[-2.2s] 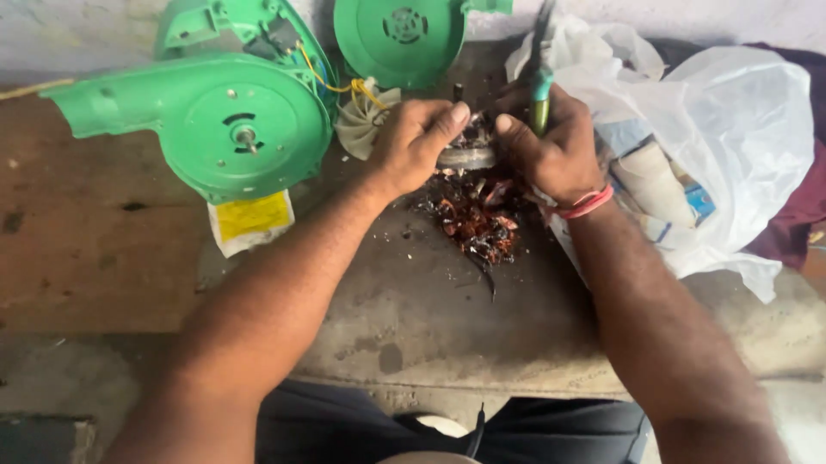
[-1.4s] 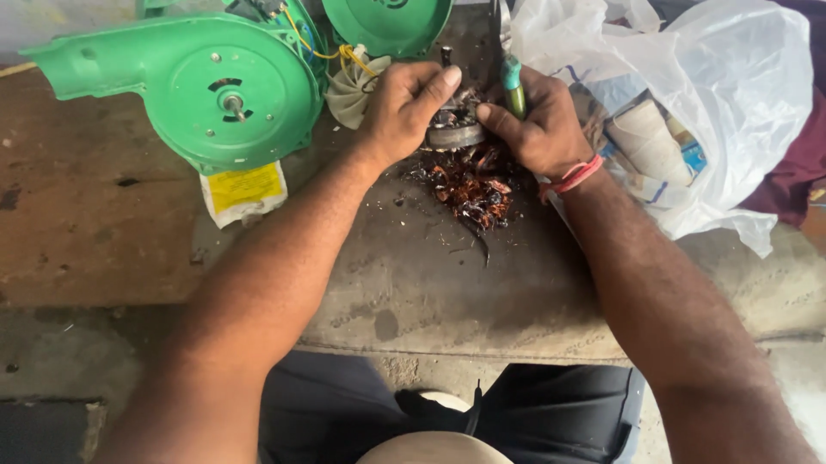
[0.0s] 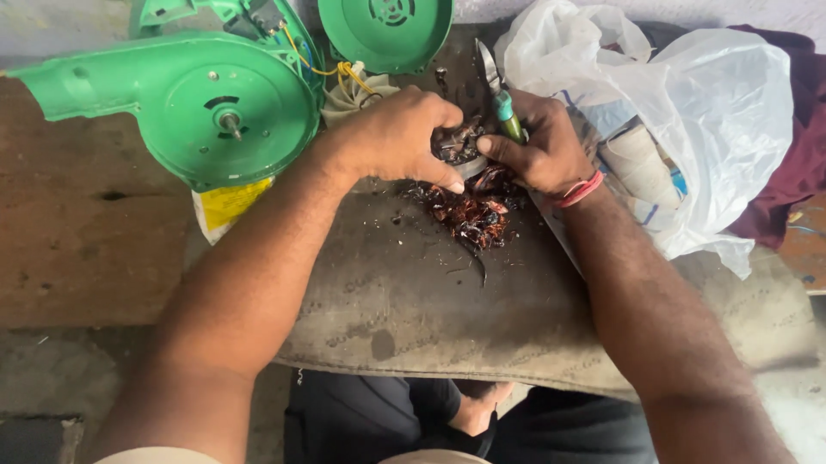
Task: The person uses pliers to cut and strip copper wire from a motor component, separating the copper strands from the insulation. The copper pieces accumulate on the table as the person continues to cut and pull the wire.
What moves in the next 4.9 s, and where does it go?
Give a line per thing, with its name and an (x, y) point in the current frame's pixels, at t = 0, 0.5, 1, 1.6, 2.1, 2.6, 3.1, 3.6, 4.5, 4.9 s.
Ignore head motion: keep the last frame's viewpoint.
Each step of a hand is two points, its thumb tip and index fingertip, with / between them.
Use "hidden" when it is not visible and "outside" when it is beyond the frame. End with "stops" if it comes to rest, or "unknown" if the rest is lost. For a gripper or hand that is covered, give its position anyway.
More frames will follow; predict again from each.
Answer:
green-handled cutting pliers: (501, 101) (517, 87) (545, 60) (526, 131) (548, 159) (530, 158) (528, 143) (532, 112) (534, 146) (535, 138)
motor armature with copper windings: (460, 148) (466, 132) (457, 113) (457, 123) (459, 137) (461, 139) (461, 132) (463, 104) (467, 133) (470, 124)
left hand: (454, 190)/(441, 146) (470, 156)/(446, 140) (454, 98)/(441, 115) (457, 105)/(453, 91) (461, 119)/(443, 130) (463, 121)/(440, 135) (467, 112)/(442, 131) (470, 67)/(450, 107) (479, 107)/(446, 129) (478, 96)/(444, 126)
right hand: (483, 144)/(495, 136) (491, 127)/(493, 120) (519, 130)/(509, 98) (517, 185)/(536, 179) (580, 188)/(550, 165) (569, 194)/(535, 168) (557, 177)/(571, 141) (554, 129)/(574, 114) (590, 176)/(569, 169) (551, 174)/(562, 127)

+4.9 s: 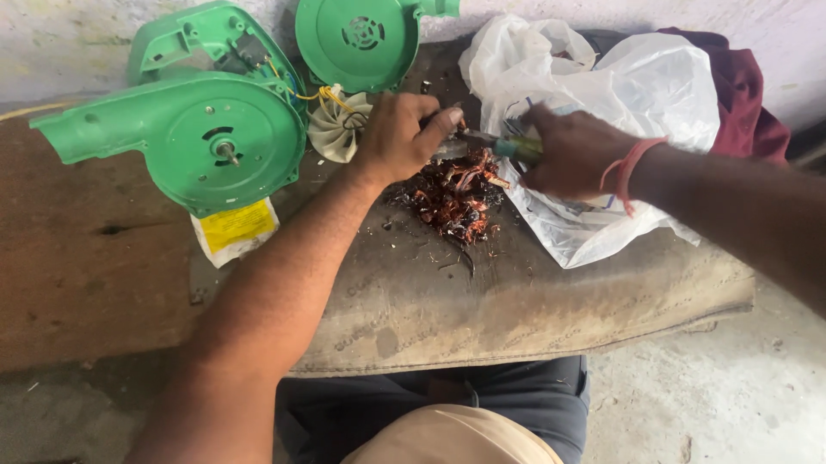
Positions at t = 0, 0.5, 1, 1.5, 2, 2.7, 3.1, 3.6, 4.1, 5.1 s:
green-handled cutting pliers: (506, 147) (470, 120) (513, 148) (502, 165) (493, 157) (495, 89) (500, 105) (578, 128) (522, 159) hidden
motor armature with copper windings: (448, 139) (423, 108) (441, 132) (443, 145) (445, 143) (443, 121) (443, 123) (439, 134) (436, 130) (451, 127)
white plastic bag with contents: (600, 116) (600, 116) (600, 116) (600, 116) (600, 116) (597, 120) (607, 119) (622, 127) stops
left hand: (453, 115)/(425, 143) (419, 65)/(423, 100) (448, 107)/(418, 136) (453, 122)/(423, 147) (455, 116)/(421, 146) (454, 108)/(436, 126) (449, 110)/(426, 127) (443, 113)/(424, 131) (427, 102)/(419, 128) (437, 98)/(429, 125)
right hand: (524, 176)/(528, 135) (488, 152)/(501, 121) (520, 174)/(529, 151) (534, 199)/(529, 189) (502, 187)/(502, 172) (508, 99)/(518, 88) (515, 119)/(515, 94) (584, 151)/(591, 123) (495, 168)/(518, 148) (473, 119)/(463, 83)

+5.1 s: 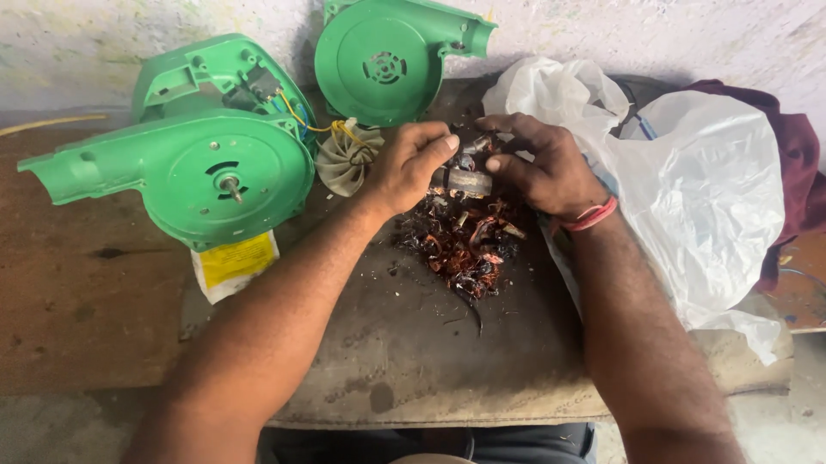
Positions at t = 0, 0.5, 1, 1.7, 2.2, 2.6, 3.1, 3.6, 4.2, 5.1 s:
motor armature with copper windings: (469, 170) (467, 172) (474, 178) (474, 178) (464, 173) (449, 208) (444, 209) (444, 163) (450, 158) (458, 166)
left hand: (454, 140)/(445, 165) (458, 136)/(452, 169) (480, 168)/(456, 178) (482, 171)/(453, 182) (461, 139)/(454, 174) (466, 149)/(448, 173) (458, 141)/(454, 165) (429, 112)/(427, 143) (429, 120)/(431, 110) (455, 137)/(437, 169)
right hand: (492, 163)/(485, 125) (491, 165)/(486, 132) (486, 154)/(483, 126) (481, 132)/(499, 138) (536, 110)/(545, 103) (527, 115)/(531, 117) (467, 244)/(456, 188) (466, 176)/(470, 173) (478, 164)/(469, 162) (536, 202)/(552, 197)

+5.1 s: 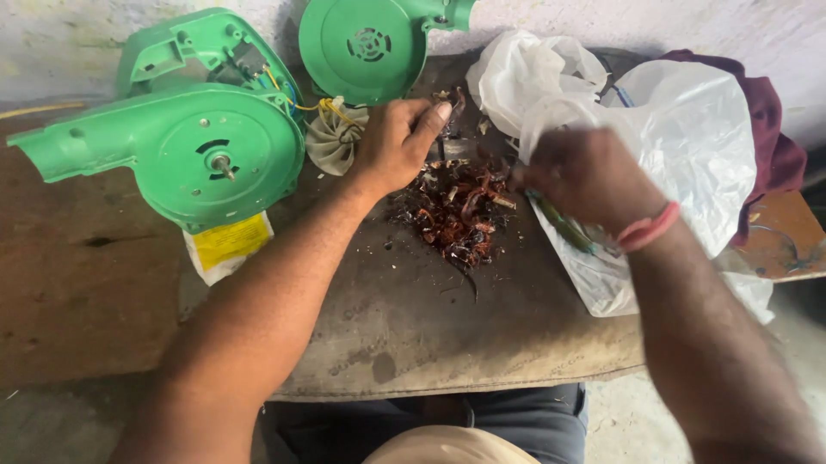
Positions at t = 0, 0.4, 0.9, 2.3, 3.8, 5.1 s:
green-handled cutting pliers: (549, 210) (539, 189) (564, 171) (525, 164) (514, 153) (503, 88)
motor armature with copper windings: (449, 138) (446, 135) (446, 138) (455, 154) (456, 135) (452, 130)
white plastic bag with contents: (645, 161) (645, 161) (636, 160) (630, 167) stops
left hand: (446, 109)/(428, 142) (440, 107)/(423, 140) (439, 113)/(427, 140) (460, 134)/(441, 155) (449, 102)/(438, 133) (441, 100)/(429, 139)
right hand: (526, 169)/(540, 164) (557, 215)/(552, 188) (588, 198)/(593, 194) (580, 195)/(568, 191) (545, 184)/(526, 166) (538, 85)/(561, 73)

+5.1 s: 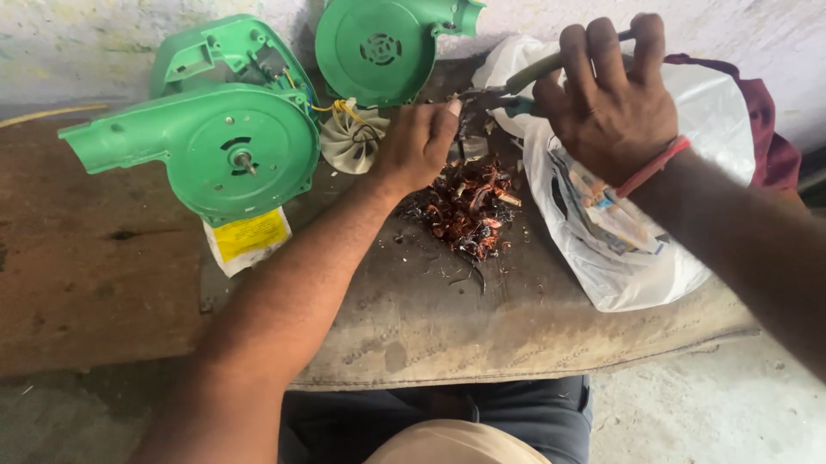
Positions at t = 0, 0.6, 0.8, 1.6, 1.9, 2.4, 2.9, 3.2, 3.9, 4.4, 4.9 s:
green-handled cutting pliers: (516, 95) (555, 231) (601, 197) (564, 206) (520, 114) (505, 97) (506, 102) (499, 106) (500, 109) (497, 100) (497, 108)
left hand: (455, 106)/(443, 143) (459, 107)/(439, 145) (456, 108)/(436, 147) (444, 104)/(428, 143) (449, 108)/(447, 131) (444, 102)/(454, 125) (488, 144)/(465, 122) (494, 133)/(458, 126) (459, 113)/(451, 127) (434, 99)/(447, 108) (459, 111)/(447, 117)
right hand: (550, 93)/(571, 81) (569, 270)/(569, 241) (602, 240)/(609, 227) (579, 261)/(560, 236) (504, 163)/(517, 151) (495, 130)/(491, 124) (501, 133)/(500, 129) (491, 137)/(495, 134) (485, 143)/(485, 133) (485, 130)/(489, 135) (489, 139)/(489, 138)

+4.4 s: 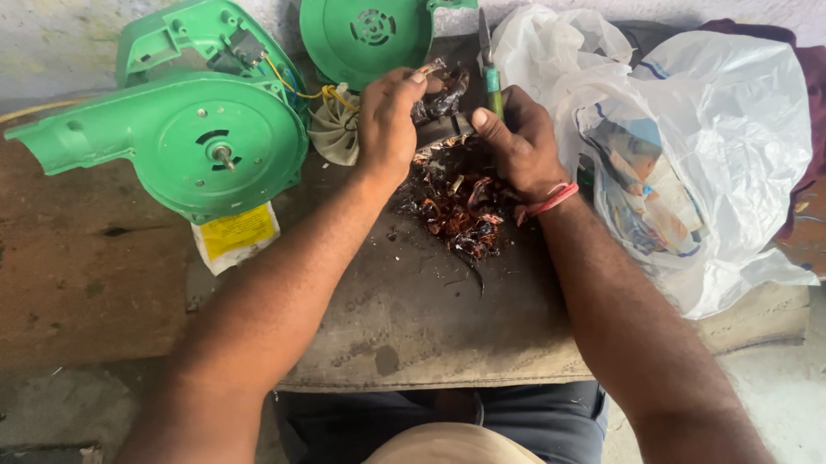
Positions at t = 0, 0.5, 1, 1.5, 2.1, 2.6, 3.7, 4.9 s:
green-handled cutting pliers: (492, 77) (491, 87) (492, 88) (546, 73) (535, 145) (524, 164) (511, 169) (513, 169)
motor armature with copper windings: (441, 119) (449, 124) (454, 131) (457, 145) (449, 149) (455, 153) (456, 141) (460, 138)
left hand: (417, 80)/(435, 89) (444, 93)/(436, 99) (435, 102)/(459, 111) (463, 126)/(445, 146) (456, 117)/(457, 134) (467, 130)/(458, 142) (472, 97)/(443, 139) (485, 97)/(457, 136)
right hand: (476, 114)/(485, 118) (481, 124)/(484, 121) (483, 130)/(488, 121) (545, 97)/(518, 92) (556, 187)/(542, 165) (577, 195)/(535, 176) (517, 197)/(519, 189) (513, 211)/(529, 196)

